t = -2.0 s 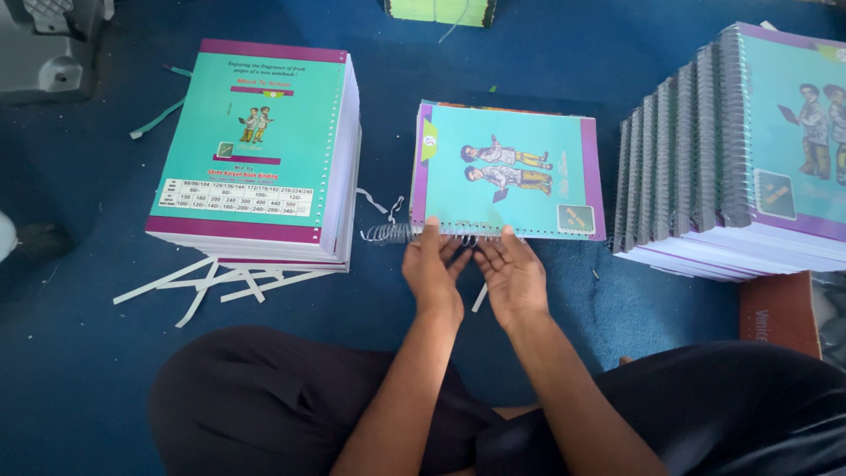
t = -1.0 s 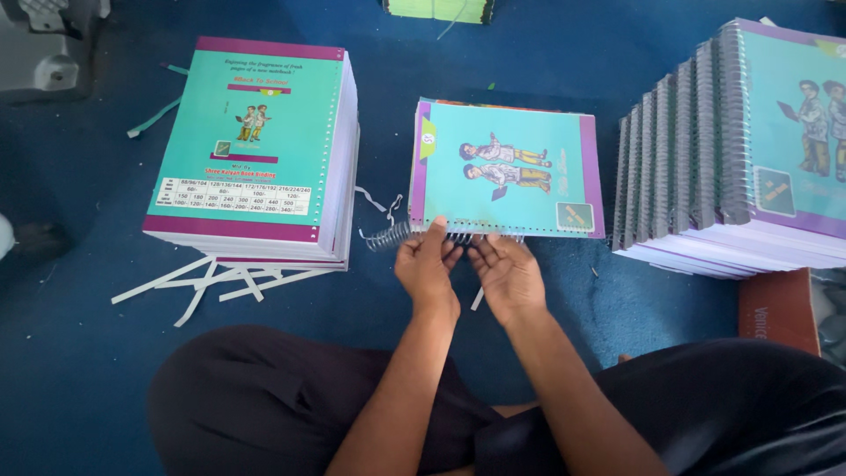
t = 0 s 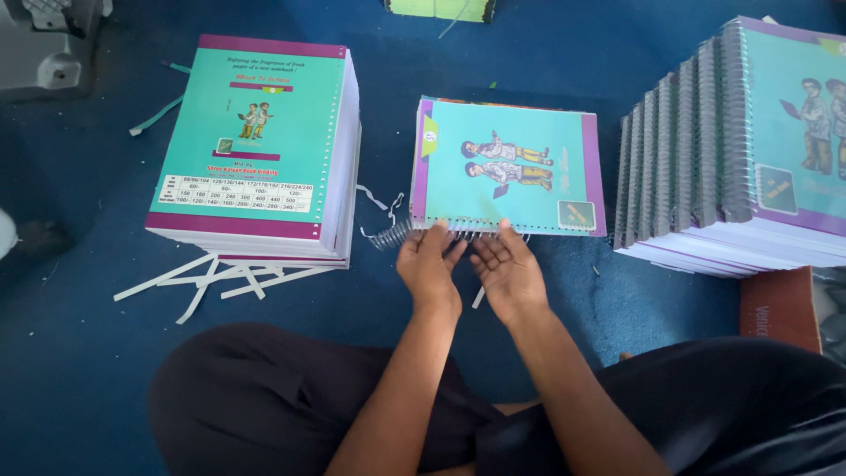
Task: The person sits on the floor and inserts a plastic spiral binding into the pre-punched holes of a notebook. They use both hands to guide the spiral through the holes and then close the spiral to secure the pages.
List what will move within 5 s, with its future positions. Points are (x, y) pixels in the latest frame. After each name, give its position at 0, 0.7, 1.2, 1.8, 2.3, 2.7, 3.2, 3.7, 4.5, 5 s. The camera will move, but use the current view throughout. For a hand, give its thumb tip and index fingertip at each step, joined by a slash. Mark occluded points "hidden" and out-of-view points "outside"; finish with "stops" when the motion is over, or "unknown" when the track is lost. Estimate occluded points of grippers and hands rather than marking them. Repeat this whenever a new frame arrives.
left hand: (440, 226)/(435, 224) (436, 221)/(422, 228) (440, 224)/(435, 220) (423, 243)/(425, 236) (421, 232)/(433, 235) (408, 237)/(430, 233) (437, 221)/(436, 227) stops
right hand: (506, 227)/(495, 231) (502, 224)/(493, 234) (508, 224)/(493, 235) (525, 240)/(522, 240) (528, 238)/(528, 240) (531, 226)/(518, 230) (535, 218)/(511, 232) (523, 219)/(503, 235) (514, 219)/(497, 230) (501, 224)/(492, 230)

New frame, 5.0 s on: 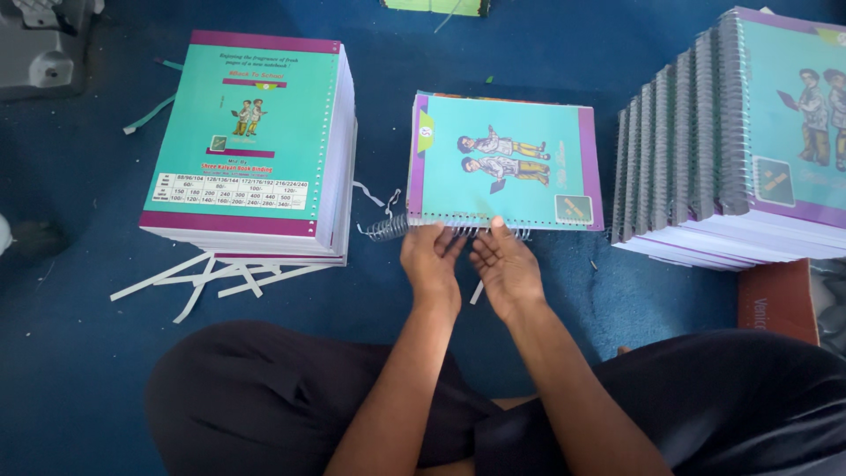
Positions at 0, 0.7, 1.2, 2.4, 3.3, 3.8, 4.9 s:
left hand: (435, 221)/(434, 214) (433, 220)/(434, 218) (422, 220)/(428, 218) (433, 230)/(431, 220) (439, 214)/(436, 227) (467, 225)/(452, 215) (432, 218)/(437, 215)
right hand: (498, 221)/(490, 227) (501, 218)/(492, 226) (510, 218)/(498, 221) (529, 235)/(522, 235) (539, 221)/(520, 229) (540, 214)/(515, 233) (507, 221)/(504, 221)

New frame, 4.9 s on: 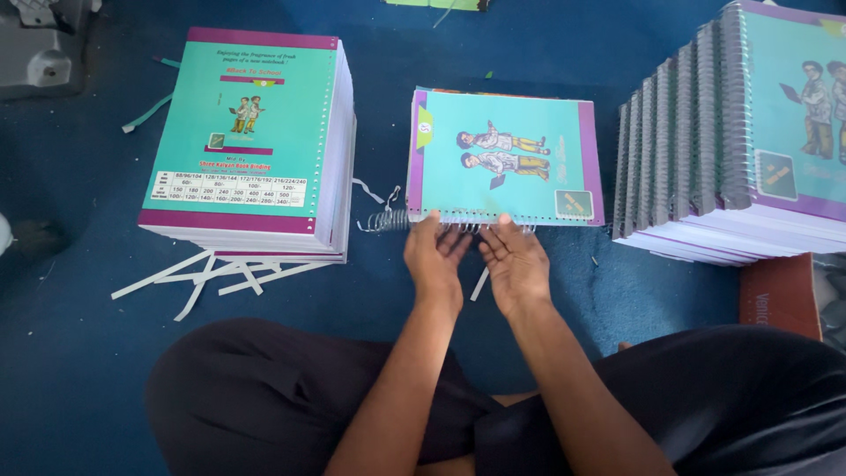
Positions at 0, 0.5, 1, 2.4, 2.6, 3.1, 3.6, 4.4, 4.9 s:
left hand: (431, 217)/(436, 213) (431, 211)/(433, 224) (444, 214)/(435, 224) (437, 211)/(440, 222) (439, 219)/(439, 215) (443, 216)/(441, 227) (423, 229)/(427, 232) (415, 230)/(429, 217) (440, 222)/(437, 220)
right hand: (507, 218)/(504, 219) (521, 216)/(504, 212) (507, 223)/(500, 216) (512, 223)/(498, 217) (512, 217)/(497, 223) (522, 216)/(500, 225) (530, 225)/(520, 227) (535, 230)/(529, 225) (544, 217)/(522, 230)

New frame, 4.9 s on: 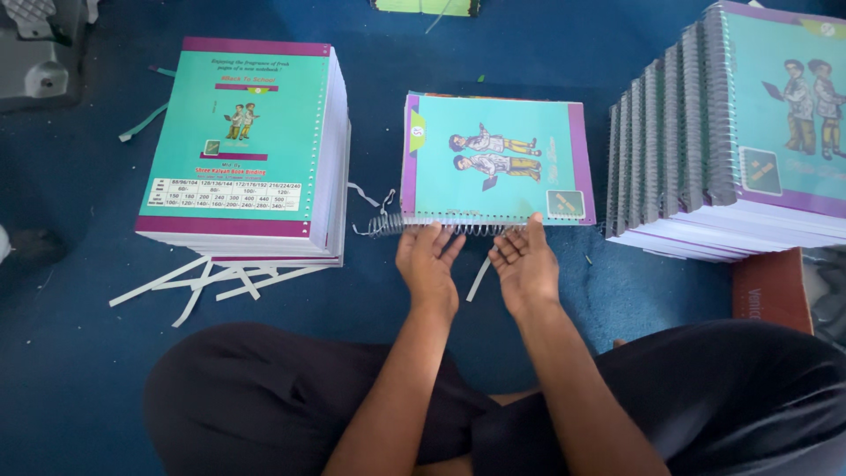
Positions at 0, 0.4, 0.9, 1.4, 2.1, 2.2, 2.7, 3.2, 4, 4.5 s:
left hand: (434, 223)/(432, 221) (435, 215)/(433, 225) (431, 219)/(429, 212) (430, 209)/(431, 221) (444, 216)/(443, 220) (437, 217)/(436, 216) (436, 213)/(433, 224) (440, 216)/(436, 222) (461, 216)/(453, 219) (434, 216)/(431, 228)
right hand: (538, 216)/(517, 230) (538, 209)/(515, 228) (541, 207)/(516, 223) (502, 219)/(500, 216) (500, 220)/(494, 220) (502, 219)/(493, 220) (533, 218)/(506, 218) (526, 216)/(505, 217) (494, 224)/(497, 215) (495, 224)/(494, 218)

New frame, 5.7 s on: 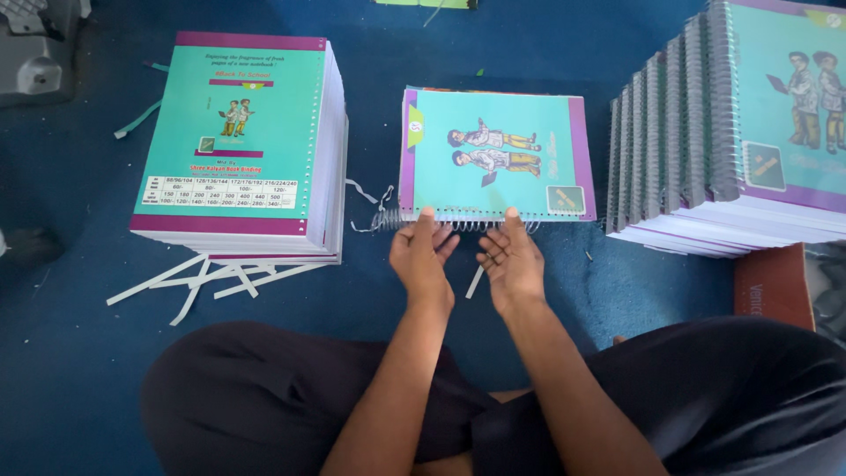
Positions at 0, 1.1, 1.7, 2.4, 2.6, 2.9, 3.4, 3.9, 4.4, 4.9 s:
left hand: (427, 212)/(428, 223) (417, 212)/(426, 215) (420, 221)/(427, 211) (414, 214)/(428, 215) (422, 220)/(427, 212) (426, 212)/(427, 225) (441, 215)/(442, 211) (452, 212)/(447, 216) (439, 215)/(435, 212) (440, 209)/(434, 224)
right hand: (514, 214)/(500, 225) (540, 225)/(536, 220) (547, 206)/(526, 225) (491, 222)/(491, 217) (497, 213)/(487, 221) (490, 220)/(481, 219) (481, 222)/(481, 219) (488, 225)/(488, 220) (497, 213)/(488, 222) (549, 216)/(525, 216)

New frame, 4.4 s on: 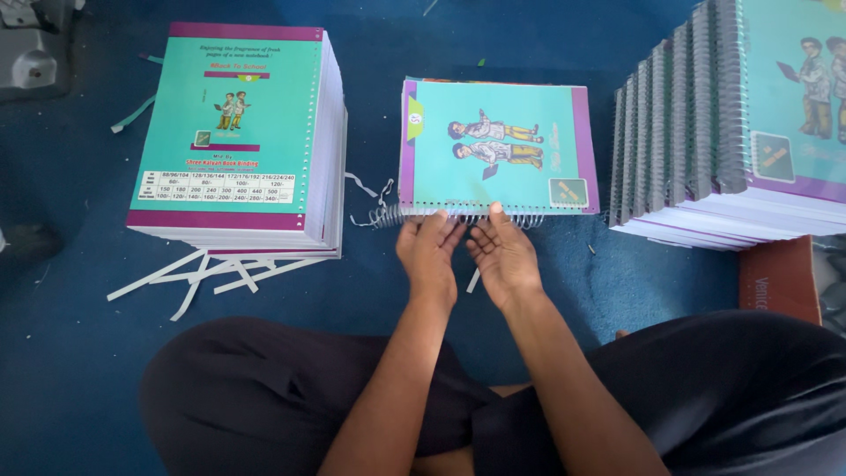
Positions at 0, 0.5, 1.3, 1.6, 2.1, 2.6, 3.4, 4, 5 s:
left hand: (438, 210)/(435, 207) (440, 204)/(434, 219) (445, 205)/(439, 215) (464, 215)/(451, 207) (462, 208)/(457, 215) (427, 207)/(432, 218) (457, 210)/(447, 209) (425, 212)/(424, 210) (427, 205)/(424, 221)
right hand: (498, 208)/(488, 217) (550, 210)/(526, 210) (509, 215)/(516, 203) (512, 205)/(513, 208) (500, 210)/(501, 205) (500, 211)/(495, 210) (501, 210)/(493, 211) (506, 205)/(499, 215) (527, 206)/(509, 216)

